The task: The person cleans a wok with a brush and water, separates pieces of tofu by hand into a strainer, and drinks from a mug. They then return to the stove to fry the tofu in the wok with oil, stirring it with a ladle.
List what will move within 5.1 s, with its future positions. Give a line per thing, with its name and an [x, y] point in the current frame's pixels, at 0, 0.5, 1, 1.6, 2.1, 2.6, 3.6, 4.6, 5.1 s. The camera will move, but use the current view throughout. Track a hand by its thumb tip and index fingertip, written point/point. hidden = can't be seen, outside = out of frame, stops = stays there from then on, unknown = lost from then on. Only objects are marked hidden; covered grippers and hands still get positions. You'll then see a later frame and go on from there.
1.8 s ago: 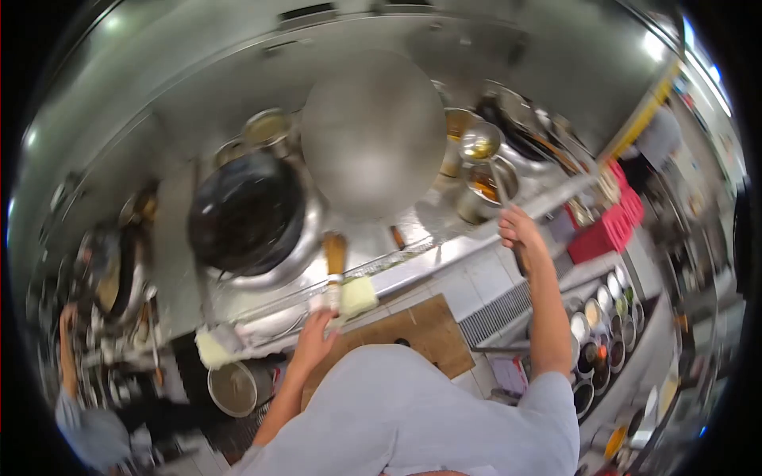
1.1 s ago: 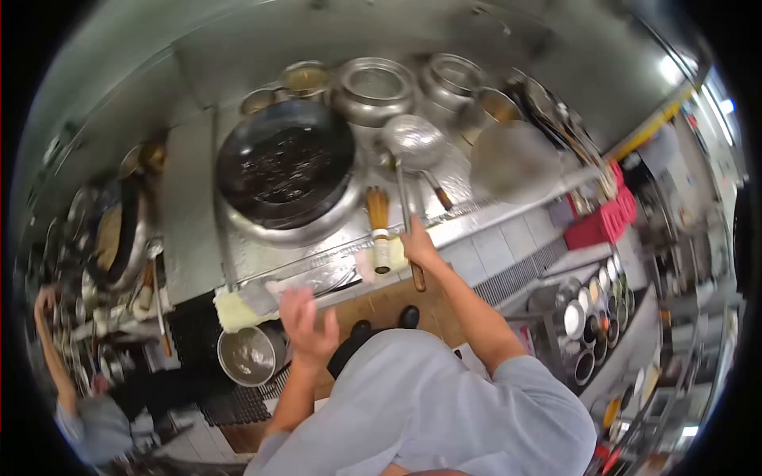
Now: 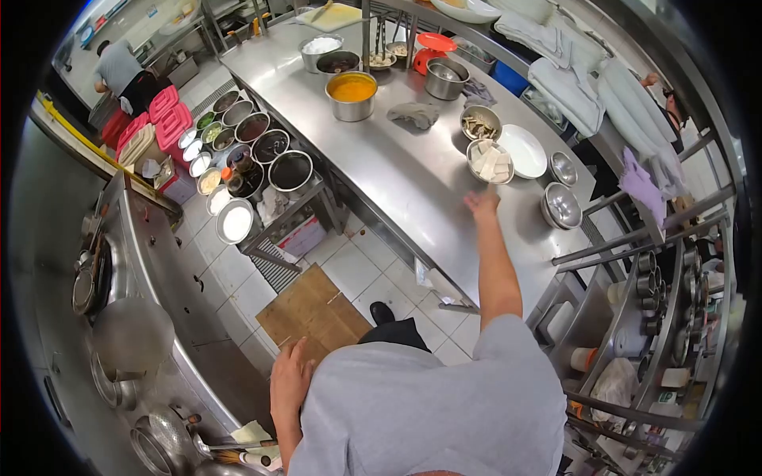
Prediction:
small steel bowl: [489, 162] [397, 221] [224, 417] outside [199, 472] [186, 418] [182, 405] stops
white tofu slices: [489, 161] [399, 222] [221, 420] outside outside [182, 427] [166, 414] stops
left hand: [312, 364]/[303, 343] [309, 349]/[301, 332] [238, 434]/[237, 429] outside outside [242, 457]/[243, 455] [209, 427]/[210, 426] [162, 433]/[158, 436] [169, 434]/[171, 438]
right hand: [484, 185]/[487, 191] [407, 233]/[407, 226] [236, 399]/[226, 385] [188, 452]/[180, 450] [187, 454]/[186, 456] [178, 404]/[174, 404] [203, 414]/[197, 407] [161, 421]/[166, 428] [173, 412]/[179, 416]

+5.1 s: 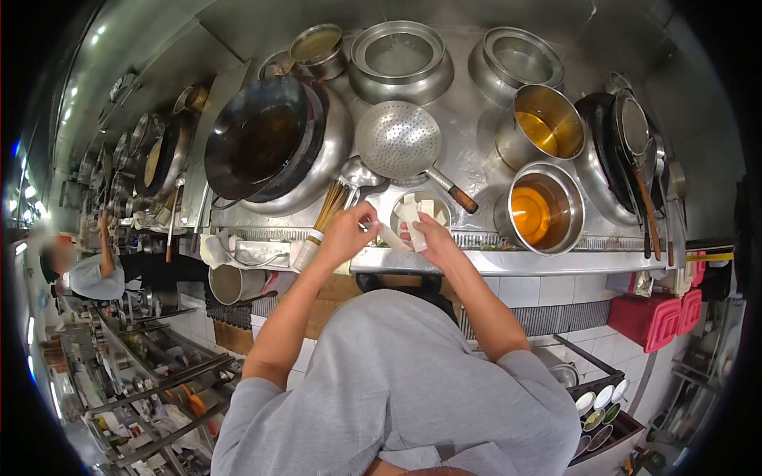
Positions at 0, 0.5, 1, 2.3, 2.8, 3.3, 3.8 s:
white tofu slices: [420, 213] [420, 213] [420, 213] [400, 225] [413, 220] stops
left hand: [379, 224]/[371, 219] [383, 191]/[377, 177] [386, 227]/[383, 216] [404, 206]/[402, 197] [416, 219]/[417, 211] [378, 234]/[378, 228] [364, 246]/[365, 235]
right hand: [414, 218]/[407, 212] [424, 204]/[429, 197] [413, 221]/[416, 212] [421, 194]/[409, 195] [422, 216]/[419, 202] [436, 223]/[430, 213] [420, 223]/[418, 217]

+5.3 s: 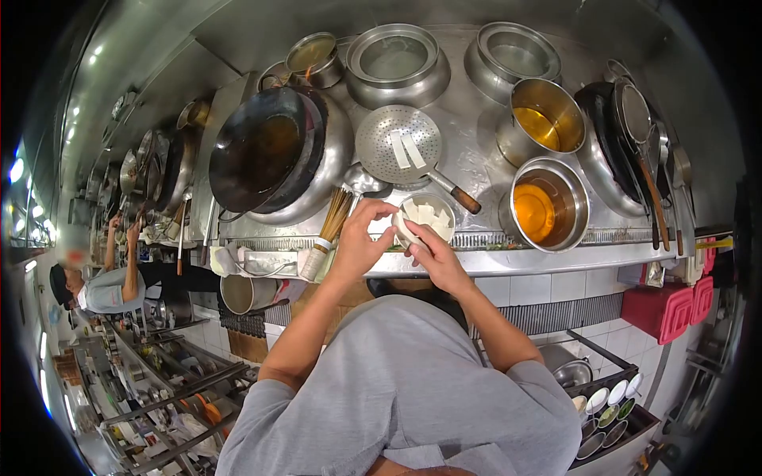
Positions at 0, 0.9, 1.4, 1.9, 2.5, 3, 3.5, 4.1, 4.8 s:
white tofu slices: [426, 220] [426, 220] [426, 220] [420, 223] [401, 228] [406, 235] [411, 242] [393, 214] [387, 246]
left hand: [394, 227]/[393, 211] [378, 245]/[377, 239] [376, 161]/[368, 146] [391, 245]/[391, 233] [389, 210]/[391, 194] [392, 218]/[389, 212] [395, 233]/[401, 223] [385, 228]/[382, 214] [373, 227]/[369, 217]
right hand: [413, 246]/[405, 221] [433, 231]/[430, 220] [426, 171]/[426, 166] [410, 224]/[415, 212] [397, 220]/[387, 204] [409, 219]/[399, 203] [406, 209]/[401, 204] [386, 213]/[382, 208] [380, 243]/[374, 233]

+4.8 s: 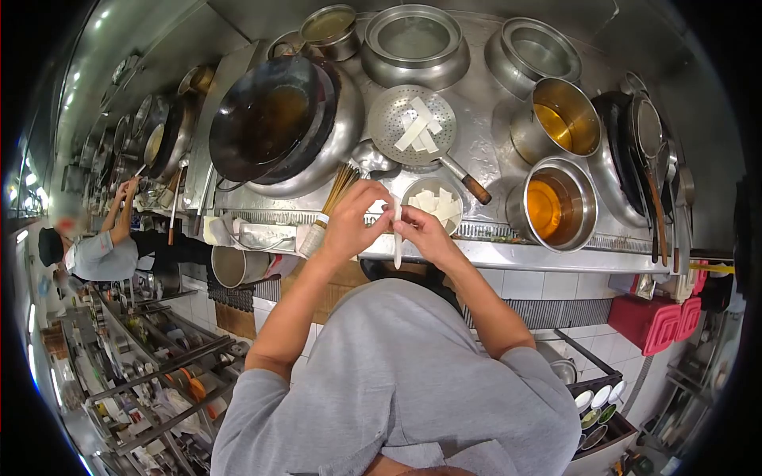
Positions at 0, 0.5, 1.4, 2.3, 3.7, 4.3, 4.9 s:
small steel bowl: [432, 207] [432, 207] [432, 207] [432, 207] [432, 210] [416, 208] [415, 207]
white tofu slices: [398, 228] [406, 231] [416, 234] [422, 126] stops
left hand: [390, 208]/[387, 197] [392, 209]/[395, 196] [410, 225]/[413, 215] [397, 227]/[397, 220] [409, 217]/[406, 218] [392, 221]/[389, 223] [395, 222]/[391, 225]
right hand: [393, 225]/[387, 214] [405, 220]/[393, 216] [427, 205]/[410, 209] [414, 220]/[412, 207] [438, 196]/[435, 193] [432, 161]/[436, 152] [430, 211]/[430, 206]

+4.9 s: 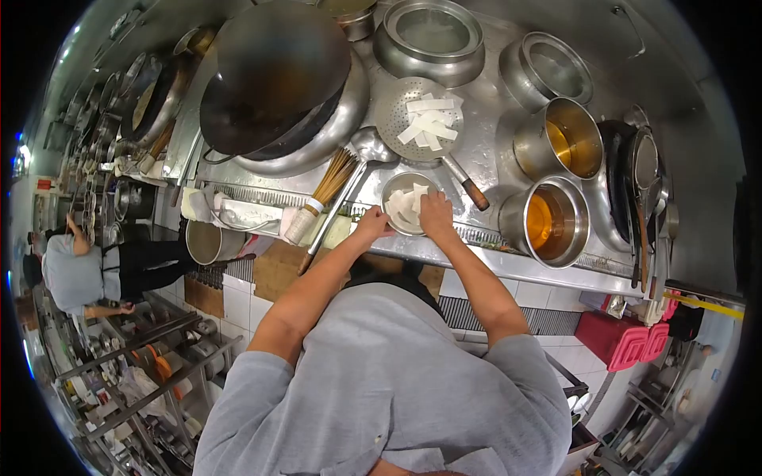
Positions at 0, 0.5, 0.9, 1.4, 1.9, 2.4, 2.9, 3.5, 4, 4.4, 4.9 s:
small steel bowl: [412, 203] [420, 203] [418, 202] [412, 199] [419, 207] [428, 203] [428, 203] [428, 203] [425, 207] [433, 128] [443, 50]
left hand: [390, 216]/[385, 218] [396, 215]/[390, 216] [394, 211]/[388, 210] [389, 210]/[385, 211] [391, 205]/[387, 207] [400, 209]/[396, 199] [411, 203]/[411, 196] [417, 122]/[408, 118] [397, 205]/[392, 206] [402, 123]/[403, 117] [405, 70]/[406, 67]
right hand: [426, 209]/[426, 204] [413, 207]/[425, 186] [404, 207]/[407, 193] [427, 167]/[430, 149] [405, 218]/[405, 208] [422, 201]/[417, 200] [432, 194]/[426, 194] [440, 157]/[436, 152] [425, 226]/[412, 221] [476, 147]/[474, 132] [463, 105]/[462, 94]

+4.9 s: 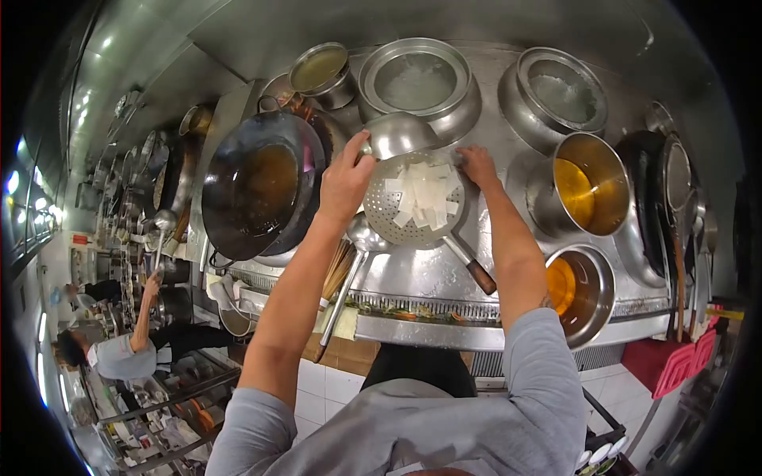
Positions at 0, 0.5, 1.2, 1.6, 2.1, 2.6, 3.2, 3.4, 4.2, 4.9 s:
small steel bowl: [399, 136] [384, 210] [361, 266] [262, 333] [211, 362] [219, 383] [232, 384] [259, 417] outside outside
perforated steel strainer with wooden handle: [413, 201] [413, 201] [413, 201] [401, 212] [226, 213] [212, 157] [410, 207] [413, 200] hidden hidden
white tofu slices: [424, 195] [424, 195] [424, 195] [407, 214] [266, 184] [249, 212] [249, 212] [249, 212] [249, 212] hidden
left hand: [368, 165]/[366, 164] [364, 235]/[360, 235] [344, 289]/[341, 290] [263, 352]/[263, 347] [226, 378]/[223, 377] [235, 399]/[233, 397] [249, 398]/[252, 398] [276, 426]/[281, 428] outside [453, 446]/[457, 443]
right hand: [464, 163]/[461, 150] [458, 162]/[462, 158] [434, 127]/[445, 123] [448, 282]/[451, 280] [323, 276]/[334, 271] [309, 201]/[316, 183] [442, 269]/[446, 274] [433, 230]/[442, 216] outside outside

